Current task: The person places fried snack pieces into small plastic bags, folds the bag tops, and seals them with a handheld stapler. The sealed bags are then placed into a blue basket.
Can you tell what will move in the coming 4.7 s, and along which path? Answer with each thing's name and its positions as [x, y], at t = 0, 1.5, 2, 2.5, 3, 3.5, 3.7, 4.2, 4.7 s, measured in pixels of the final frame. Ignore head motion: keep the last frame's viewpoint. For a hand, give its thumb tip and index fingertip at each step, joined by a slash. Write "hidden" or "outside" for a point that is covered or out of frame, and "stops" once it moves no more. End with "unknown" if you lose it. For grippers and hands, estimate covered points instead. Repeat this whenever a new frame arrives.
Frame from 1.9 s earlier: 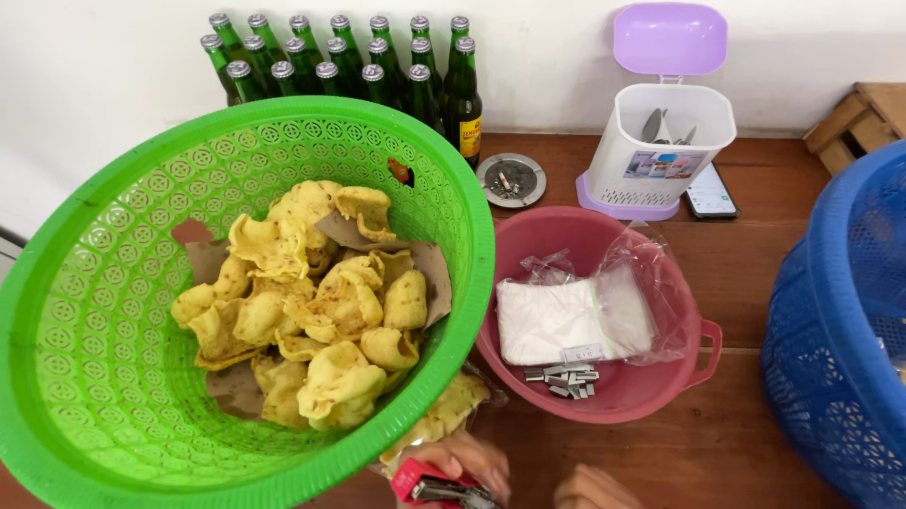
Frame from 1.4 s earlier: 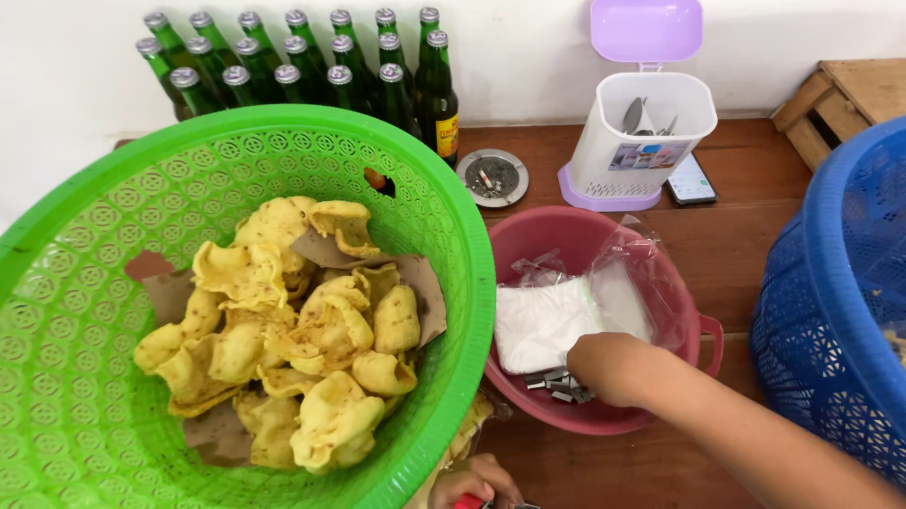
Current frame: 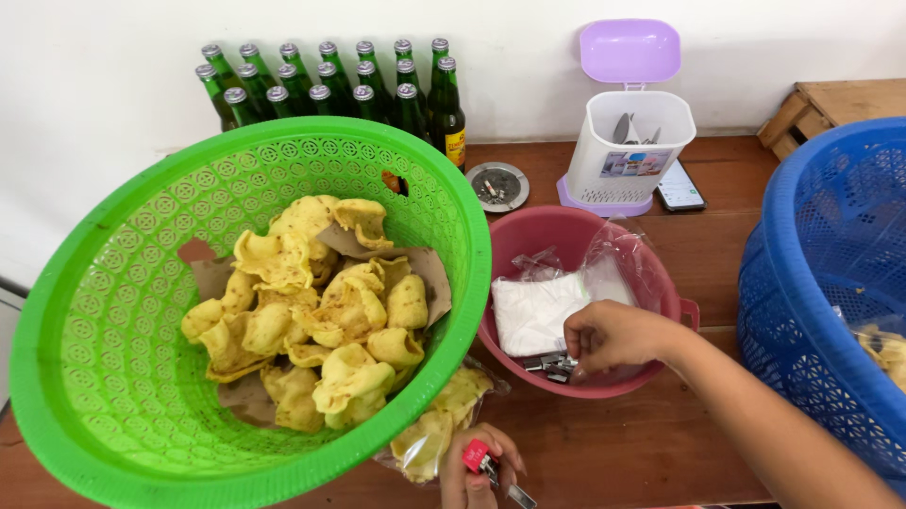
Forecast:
red handheld stapler: [488, 467] [477, 459] [480, 452] [541, 439] [575, 472] [585, 477] [603, 439] [563, 411] [579, 440]
clear bag filled with snacks: [436, 421] [436, 421] [436, 421] [436, 421] [436, 421] [436, 421] [436, 421] [478, 423] [506, 476]
strip of staples: [571, 362] [543, 457] hidden hidden hidden hidden hidden hidden hidden
left hand: [470, 473]/[494, 445] [457, 478]/[472, 435] [435, 470]/[457, 427] [543, 453]/[534, 422] [566, 489]/[566, 455] [462, 441]/[480, 394] [383, 477]/[395, 422] [462, 428]/[449, 422] [510, 443]/[490, 403]
right hand: [582, 376]/[586, 360] [560, 471]/[556, 450] outside/[550, 432] [568, 437]/[539, 477] [589, 427]/[563, 485] [605, 490]/[559, 460] [610, 446]/[572, 426] [561, 394]/[542, 403] [600, 434]/[565, 423]

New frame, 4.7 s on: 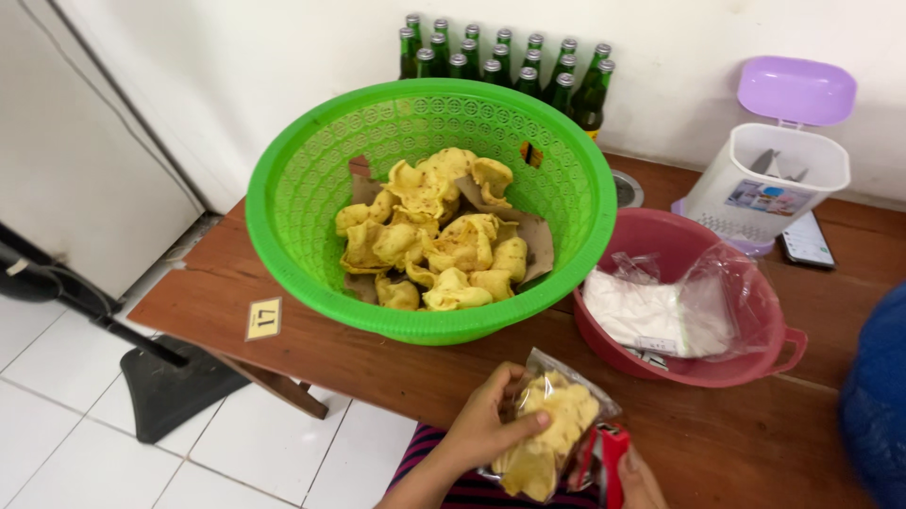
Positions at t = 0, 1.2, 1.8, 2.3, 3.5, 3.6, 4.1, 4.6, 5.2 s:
red handheld stapler: [606, 460] [703, 442] [703, 439] [782, 473] [657, 429] [647, 424] [650, 414] stops
clear bag filled with snacks: [545, 428] [602, 442] [602, 447] [621, 455] hidden hidden outside stops
empty clear plastic bag: hidden hidden hidden hidden hidden hidden [714, 295] [706, 290] [728, 339]
left hand: [547, 418]/[537, 382] [590, 470]/[618, 440] [592, 468]/[620, 439] [600, 478]/[616, 414] [626, 284]/[643, 274] [623, 290]/[639, 286] [683, 299]/[680, 300] [699, 267]/[714, 267] [705, 314]/[687, 312]
right hand: [630, 460]/[596, 440] [758, 414]/[690, 431] [728, 399]/[684, 429] [828, 466]/[745, 452] [617, 425]/[647, 420] [604, 423]/[638, 413] [602, 412]/[636, 400] [598, 410]/[633, 388] [702, 420]/[807, 413]

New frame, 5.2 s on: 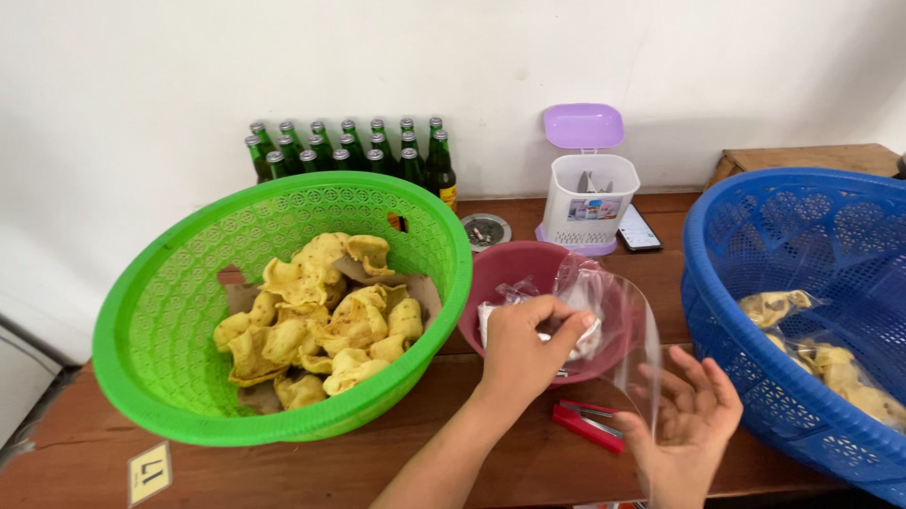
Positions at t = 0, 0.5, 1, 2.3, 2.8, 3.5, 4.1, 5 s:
empty clear plastic bag: [616, 332] [572, 378] [557, 418] [546, 479] [535, 473] [419, 490] [399, 501] [417, 476]
yellow fried snack piece: hidden hidden hidden hidden hidden [397, 332] [405, 341] [385, 376]
left hand: [591, 317]/[578, 320] [524, 377]/[497, 388] [507, 438]/[492, 439] [549, 422]/[552, 430] outside/[548, 445] [424, 497]/[427, 463] outside/[394, 485] outside/[417, 461]
right hand: [629, 410]/[699, 371] [652, 404]/[652, 400] [640, 401]/[648, 390] outside/[543, 482] [578, 496]/[548, 474] [364, 319]/[362, 304] [414, 315]/[408, 304] [448, 391]/[404, 333]

